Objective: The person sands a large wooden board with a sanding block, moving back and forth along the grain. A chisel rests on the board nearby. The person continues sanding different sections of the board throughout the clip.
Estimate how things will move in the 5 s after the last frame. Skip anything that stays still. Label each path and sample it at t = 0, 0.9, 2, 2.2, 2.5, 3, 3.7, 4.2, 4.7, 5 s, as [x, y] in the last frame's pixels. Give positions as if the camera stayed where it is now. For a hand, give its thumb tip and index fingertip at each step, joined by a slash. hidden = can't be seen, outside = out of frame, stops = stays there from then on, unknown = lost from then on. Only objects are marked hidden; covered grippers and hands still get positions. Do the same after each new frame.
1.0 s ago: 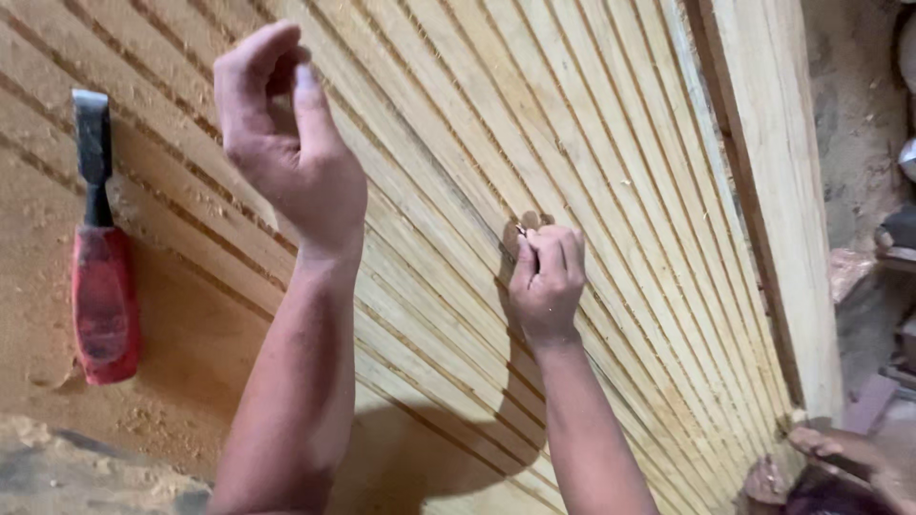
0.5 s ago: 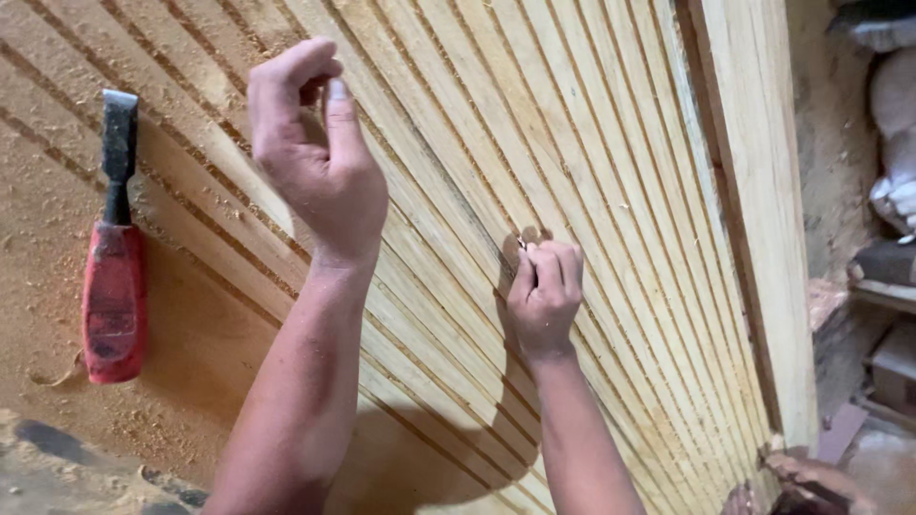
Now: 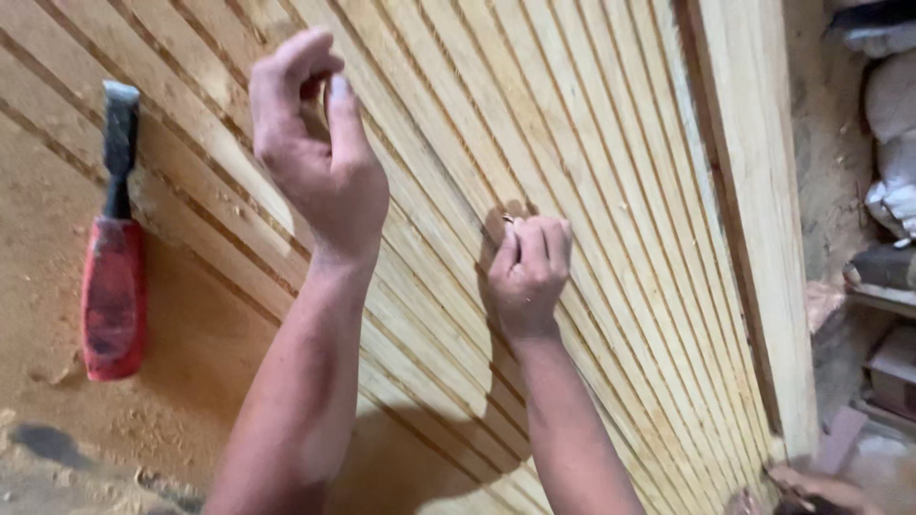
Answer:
small folded sandpaper piece: [508, 220] [486, 176] [509, 213] [489, 180] [519, 235] [502, 210] [459, 132] [467, 154] [469, 158] [453, 131]
right hand: [516, 224]/[515, 227] [500, 194]/[501, 199] [511, 207]/[509, 210] [500, 192]/[498, 195] [522, 229]/[519, 232] [508, 208]/[506, 212] [470, 146]/[474, 153] [476, 163]/[476, 165] [477, 168]/[476, 171] [468, 158]/[467, 164]

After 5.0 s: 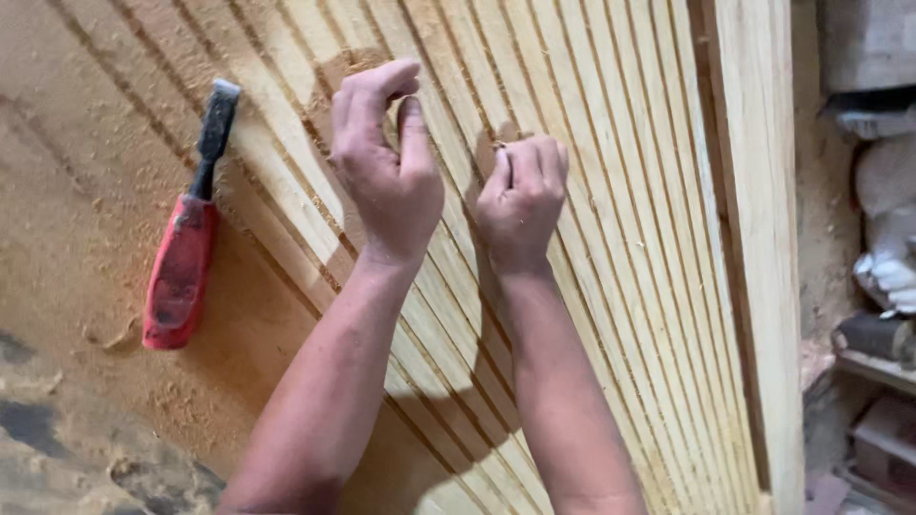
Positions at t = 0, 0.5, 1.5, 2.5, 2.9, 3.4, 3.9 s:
small folded sandpaper piece: [499, 146] [500, 148] [491, 118] [529, 210] [543, 243] [587, 273] [580, 239]
left hand: [402, 107]/[414, 77] [399, 101]/[415, 71] [405, 97]/[421, 72] [415, 108]/[427, 80] [409, 104]/[423, 75] [393, 101]/[413, 71] [478, 122]/[499, 91]
right hand: [510, 172]/[509, 177] [515, 167]/[514, 167] [501, 133]/[500, 130] [463, 50]/[465, 55] [544, 241]/[544, 243] [592, 274]/[592, 282] [582, 243]/[586, 250]

